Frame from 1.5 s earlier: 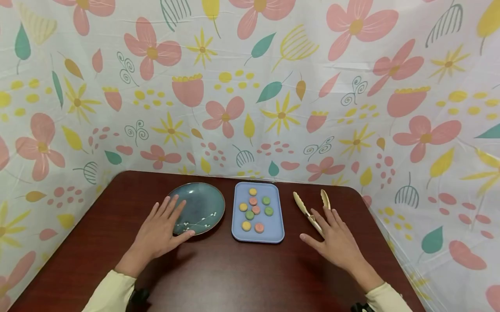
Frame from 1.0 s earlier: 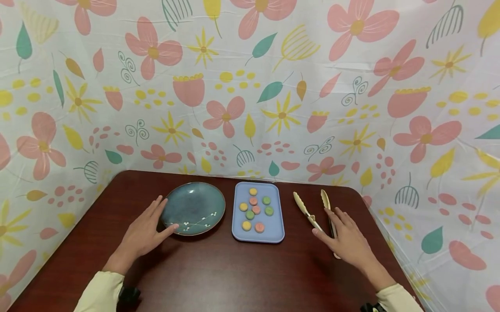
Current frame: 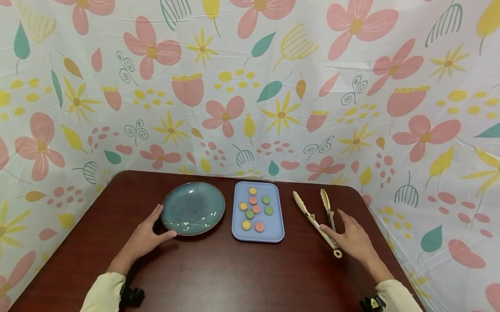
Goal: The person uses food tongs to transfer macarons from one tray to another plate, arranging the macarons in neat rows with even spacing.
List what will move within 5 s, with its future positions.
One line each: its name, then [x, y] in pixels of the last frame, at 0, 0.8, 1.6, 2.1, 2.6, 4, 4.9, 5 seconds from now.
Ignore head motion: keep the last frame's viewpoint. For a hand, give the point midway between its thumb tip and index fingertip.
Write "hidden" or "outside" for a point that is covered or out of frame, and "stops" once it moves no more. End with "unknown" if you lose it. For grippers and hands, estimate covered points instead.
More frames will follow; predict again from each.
cream-tipped metal food tongs: [320, 218] [320, 218] [320, 218] [320, 218] [319, 219] [324, 209] [318, 210] [317, 210]
right hand: [338, 217] [334, 220] [330, 224] [330, 225] [332, 224] [336, 219] [330, 219] [329, 219]

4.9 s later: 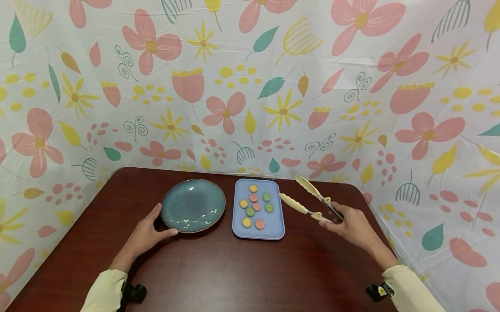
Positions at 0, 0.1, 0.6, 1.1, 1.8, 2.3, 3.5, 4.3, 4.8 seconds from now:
cream-tipped metal food tongs: [320, 208] [319, 209] [312, 213] [303, 219] [299, 227] [296, 229] [297, 228] [291, 210] [278, 199]
pink macaron: [260, 224] [260, 224] [260, 224] [260, 224] [260, 224] [260, 224] [260, 221] [253, 202] [241, 192]
right hand: [331, 217] [330, 217] [323, 217] [314, 225] [310, 230] [308, 232] [308, 231] [301, 213] [288, 202]

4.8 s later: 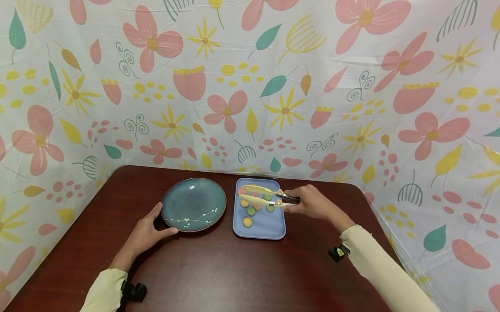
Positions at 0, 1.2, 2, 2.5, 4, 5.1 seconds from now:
cream-tipped metal food tongs: [279, 198] [239, 184] [220, 185] [215, 189] [232, 181] [279, 194]
pink macaron: [242, 192] [207, 180] [189, 183] [186, 188] [188, 196] [188, 196]
right hand: [290, 201] [250, 188] [231, 189] [227, 192] [243, 185] [290, 198]

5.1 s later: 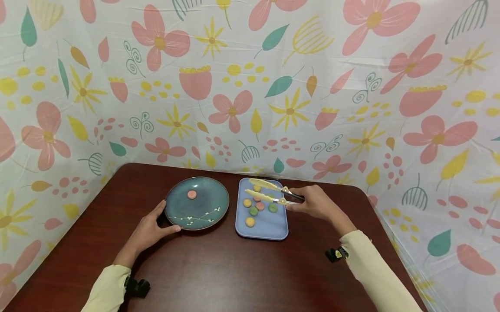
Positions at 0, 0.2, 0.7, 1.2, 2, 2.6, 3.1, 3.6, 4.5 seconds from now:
cream-tipped metal food tongs: [283, 195] [286, 202] [286, 211] [286, 221] [285, 228] [285, 228] [286, 229] [287, 222] [279, 201]
yellow macaron: [250, 222] [250, 222] [250, 222] [250, 222] [250, 222] [251, 221] [251, 221] [251, 214] [243, 192]
right hand: [294, 199] [297, 205] [297, 216] [296, 225] [296, 231] [297, 231] [297, 232] [298, 225] [289, 204]

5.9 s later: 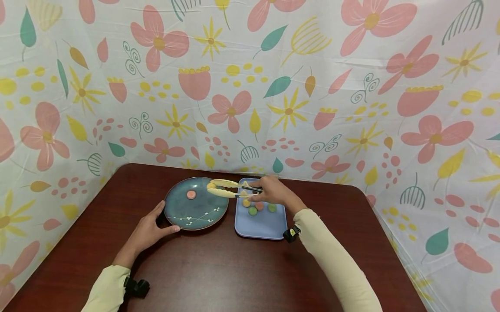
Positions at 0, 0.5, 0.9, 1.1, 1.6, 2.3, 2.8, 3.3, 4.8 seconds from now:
cream-tipped metal food tongs: [245, 189] [238, 188] [233, 190] [232, 191] [230, 192] [233, 190] [254, 183] [276, 190] [302, 213]
yellow macaron: [212, 186] [207, 185] [203, 188] [203, 189] [201, 190] stops
right hand: [255, 193] [249, 193] [245, 194] [244, 195] [242, 196] [247, 197] [265, 189] [287, 194] [314, 218]

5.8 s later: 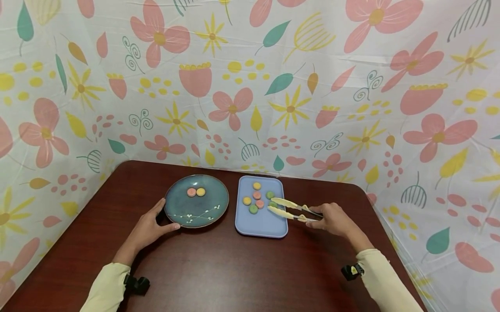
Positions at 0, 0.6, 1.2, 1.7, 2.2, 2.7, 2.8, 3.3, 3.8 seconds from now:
cream-tipped metal food tongs: [302, 212] [302, 213] [302, 209] [297, 201] [282, 192] [263, 190] [260, 189] [250, 187] [242, 188]
green macaron: [273, 205] [273, 204] [271, 198] [265, 191] [249, 184] [231, 183] [228, 184] [219, 184] [213, 185]
right hand: [314, 217] [314, 217] [314, 213] [307, 205] [292, 195] [275, 192] [272, 192] [261, 191] [253, 192]

